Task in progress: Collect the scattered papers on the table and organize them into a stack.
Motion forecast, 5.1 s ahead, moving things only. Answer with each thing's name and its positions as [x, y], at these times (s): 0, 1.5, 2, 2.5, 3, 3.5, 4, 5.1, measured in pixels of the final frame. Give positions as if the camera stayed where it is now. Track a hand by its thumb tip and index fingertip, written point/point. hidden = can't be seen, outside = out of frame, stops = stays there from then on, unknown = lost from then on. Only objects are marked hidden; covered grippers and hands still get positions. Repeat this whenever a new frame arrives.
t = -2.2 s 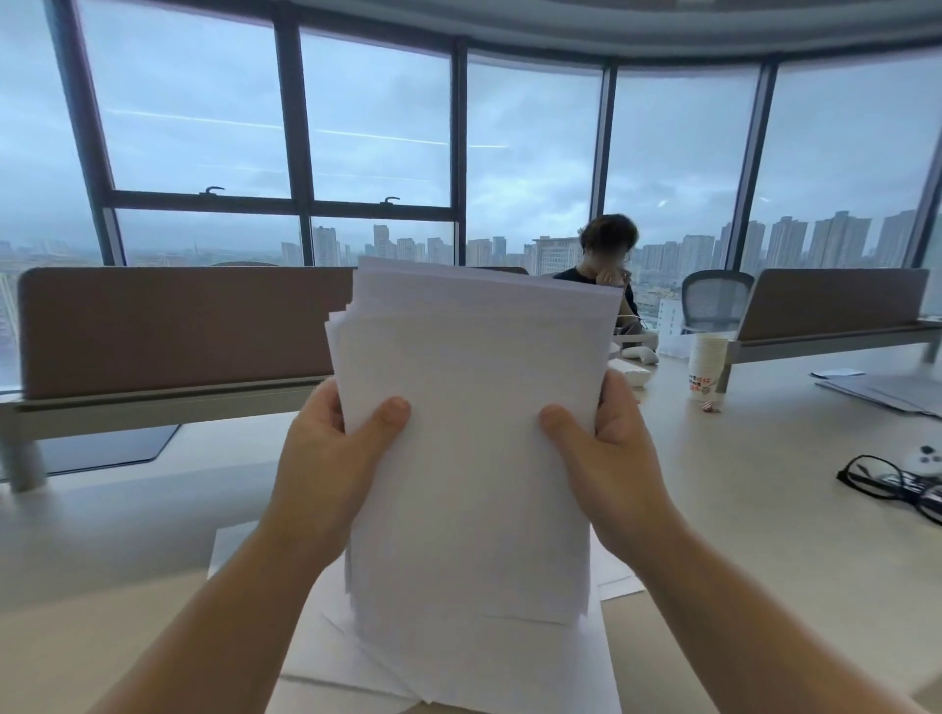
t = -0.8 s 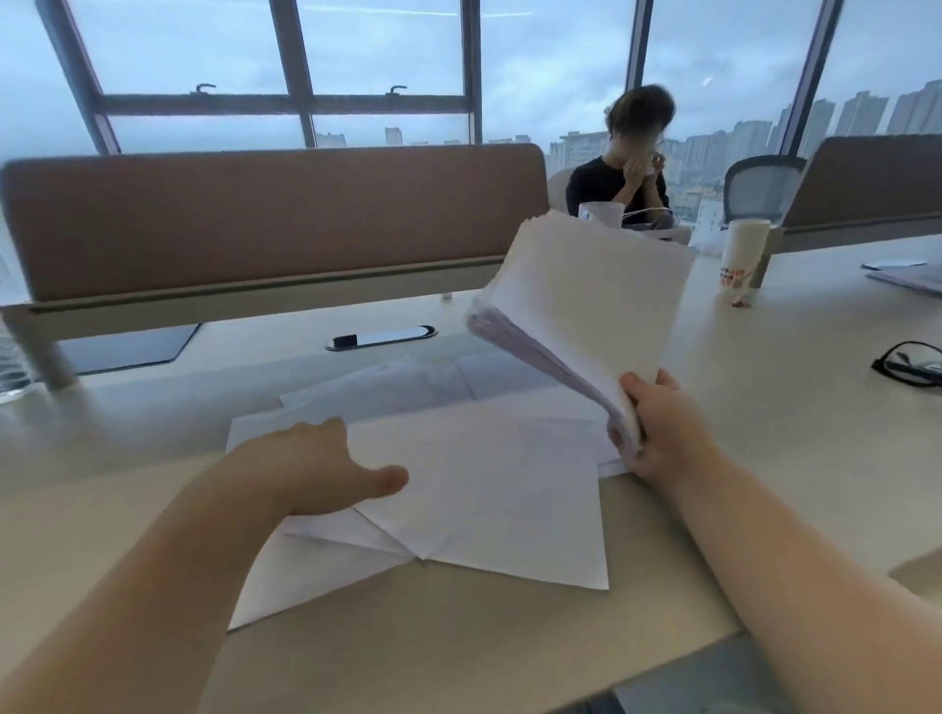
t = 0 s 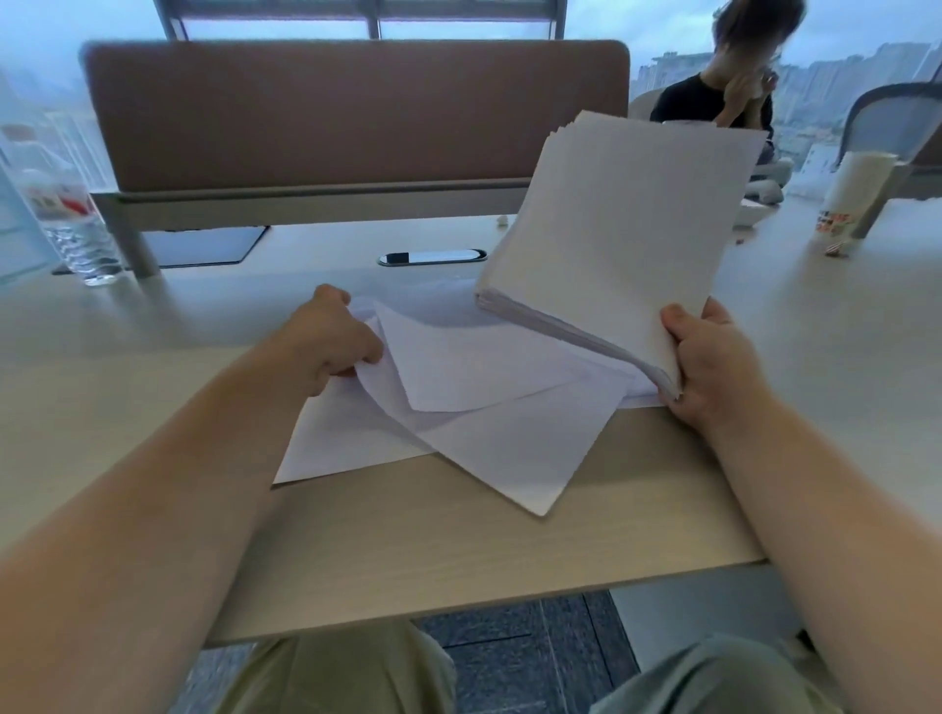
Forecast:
thick stack of white paper: [626, 243] [523, 290] [517, 319] [518, 301] [554, 279] [612, 287] [602, 286] [579, 284]
pair of loose white sheets: [493, 397] [500, 462] [487, 504] hidden hidden hidden hidden hidden
loose white sheet: [339, 439] [339, 439] [339, 439] [339, 439] [339, 439] [415, 416] [413, 404] [446, 419]
left hand: [380, 357]/[353, 306] [365, 269]/[404, 275] [356, 254]/[400, 262] [445, 306]/[453, 294] [421, 282]/[439, 305] [419, 386]/[375, 315] [400, 389]/[350, 380] [417, 318]/[414, 335]
right hand: [664, 314]/[660, 290] [613, 327]/[599, 306] [605, 337]/[589, 317] [608, 335]/[606, 311] [617, 334]/[616, 292] [647, 341]/[658, 302] [639, 342]/[645, 302] [632, 333]/[631, 303]

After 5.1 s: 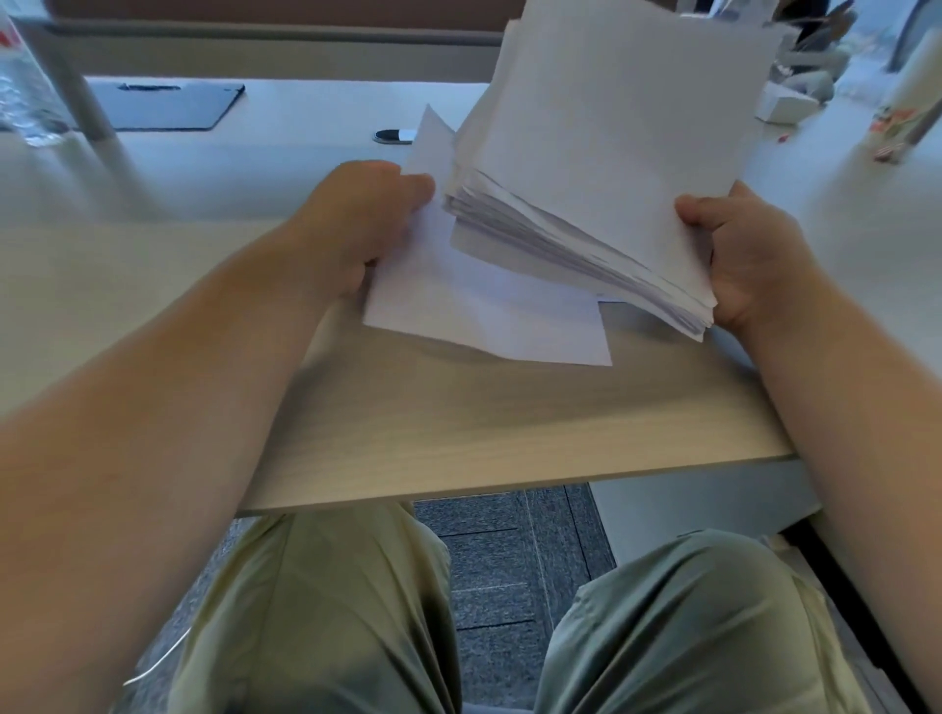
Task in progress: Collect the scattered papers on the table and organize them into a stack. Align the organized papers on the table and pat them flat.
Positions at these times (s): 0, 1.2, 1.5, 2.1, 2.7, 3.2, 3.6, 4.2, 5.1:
thick stack of white paper: [618, 155] [540, 127] [543, 79] [552, 59] [382, 100] [343, 90] [333, 123] [375, 141] [360, 141]
small bunch of white sheets: [573, 285] [573, 285] [573, 285] [573, 285] [558, 242] [510, 265] [484, 269] [489, 285] [652, 78]
left hand: [427, 185]/[423, 203] [462, 71]/[419, 26] outside [484, 82]/[466, 67] [334, 131]/[359, 148] [289, 121]/[334, 131] [291, 145]/[325, 147] [332, 150]/[361, 158] [311, 154]/[328, 159]
right hand: [672, 218]/[677, 180] [642, 162]/[649, 123] [679, 54]/[698, 3] [666, 88]/[679, 68] [637, 248]/[697, 238] [568, 229]/[619, 217] [530, 236]/[562, 246] [555, 213]/[575, 215] [651, 186]/[648, 186]

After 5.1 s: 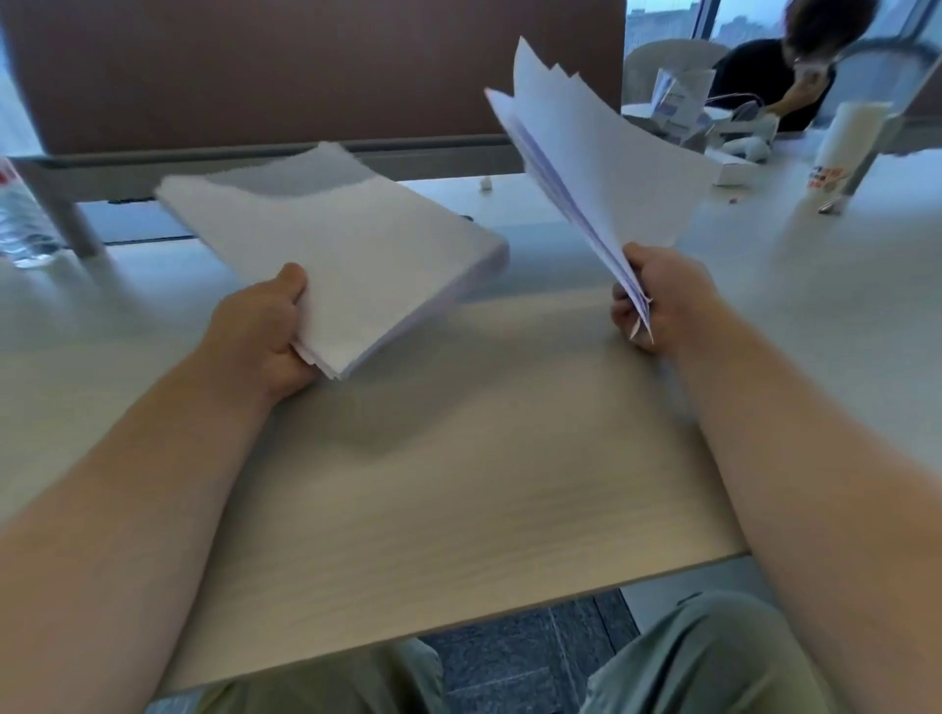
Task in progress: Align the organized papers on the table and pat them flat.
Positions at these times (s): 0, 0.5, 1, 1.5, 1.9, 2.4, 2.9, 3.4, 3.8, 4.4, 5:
thick stack of white paper: [346, 250] [462, 313] [460, 221] [465, 192] [445, 179] [454, 163] [441, 155] [438, 160] [423, 180] [400, 182] [462, 211]
left hand: [299, 268]/[316, 269] [400, 278]/[403, 307] [388, 260]/[379, 236] [371, 218]/[376, 208] [340, 207]/[362, 207] [361, 226]/[356, 204] [339, 201]/[335, 188] [347, 208]/[358, 196] [333, 214]/[350, 221] [366, 249]/[354, 219] [264, 204]/[278, 213]
right hand: [623, 268]/[621, 270] [536, 281]/[549, 278] [557, 233]/[548, 240] [581, 206]/[590, 187] [556, 227]/[563, 179] [568, 223]/[577, 229] [555, 225]/[606, 137] [552, 240]/[613, 142] [530, 259]/[539, 216] [530, 261]/[530, 239] [603, 220]/[599, 218]

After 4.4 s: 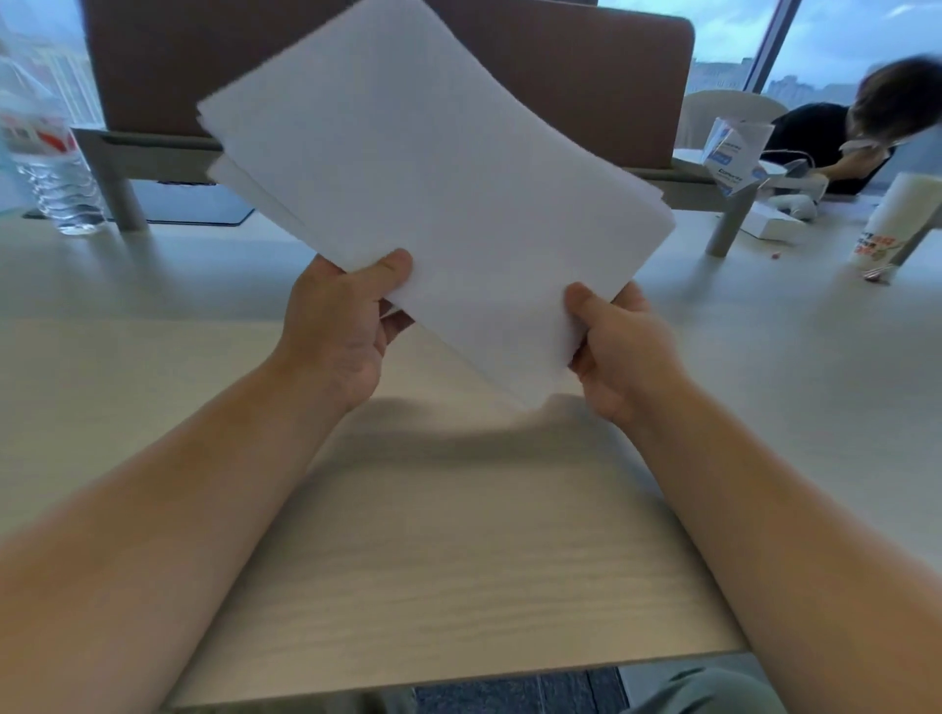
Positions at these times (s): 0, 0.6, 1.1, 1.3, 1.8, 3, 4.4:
thick stack of white paper: [449, 199] [508, 235] [497, 250] [493, 248] [507, 244] [496, 258] [490, 256]
left hand: [406, 261]/[398, 230] [312, 204]/[324, 215] [336, 231]/[357, 257] [324, 232]/[337, 263] [368, 241]/[365, 229] [361, 237]/[354, 217] [332, 218]/[349, 212]
right hand: [569, 293]/[572, 271] [652, 262]/[649, 260] [643, 277]/[646, 261] [635, 276]/[647, 262] [644, 267]/[661, 265] [635, 264]/[653, 233] [643, 260]/[643, 238]

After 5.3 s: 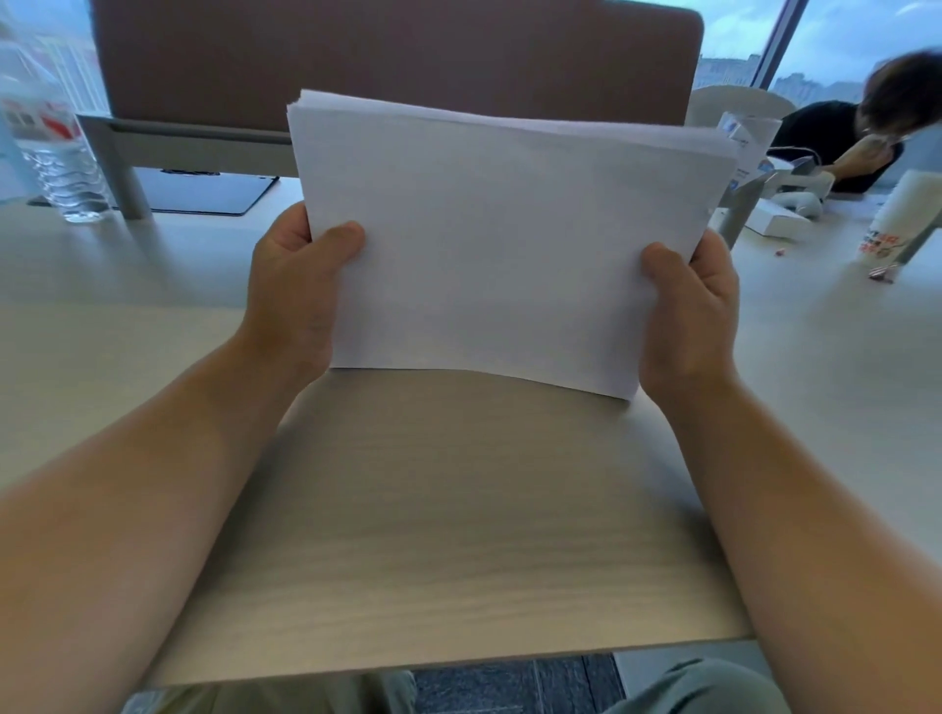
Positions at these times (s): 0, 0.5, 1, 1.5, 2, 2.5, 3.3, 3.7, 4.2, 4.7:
thick stack of white paper: [497, 247] [507, 245] [501, 244] [507, 243] [457, 208] [552, 220] [519, 185] [511, 174] [513, 194] [517, 186]
left hand: [359, 233]/[368, 210] [389, 236]/[390, 218] [369, 213]/[367, 205] [376, 217]/[382, 211] [359, 222]/[366, 218] [381, 237]/[426, 231] [419, 245]/[426, 218] [432, 238]/[444, 221] [408, 216]/[415, 200] [448, 232]/[443, 220]
right hand: [647, 262]/[650, 246] [619, 269]/[628, 252] [655, 253]/[656, 249] [634, 269]/[641, 254] [544, 282]/[547, 279] [635, 279]/[630, 254] [625, 253]/[627, 222] [579, 274]/[582, 233] [618, 244]/[620, 219] [592, 268]/[600, 227]

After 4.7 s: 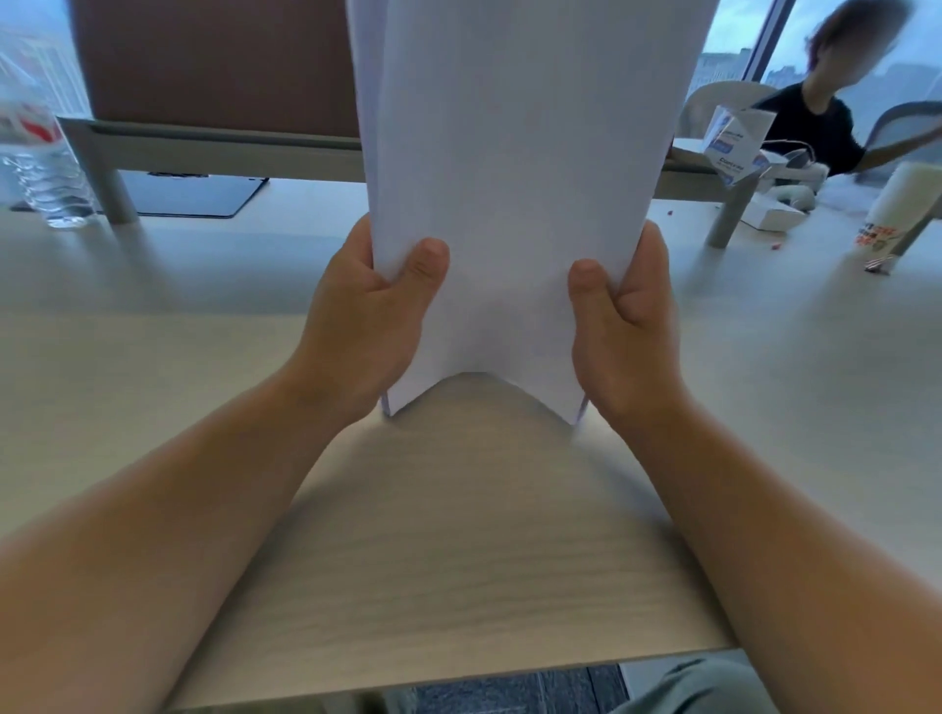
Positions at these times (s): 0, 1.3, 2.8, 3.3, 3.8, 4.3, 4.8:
thick stack of white paper: [508, 184] [422, 194] [485, 256] [488, 215] [499, 251] [487, 252] [493, 237]
left hand: [438, 233]/[432, 221] [362, 227]/[373, 218] [380, 246]/[376, 223] [346, 197]/[365, 202] [400, 241]/[388, 216] [361, 222]/[357, 204] [386, 222]/[370, 216]
right hand: [587, 268]/[595, 225] [507, 304]/[498, 288] [612, 273]/[629, 243] [628, 252]/[635, 219] [611, 267]/[621, 239] [634, 256]/[645, 233] [621, 270]/[633, 244]

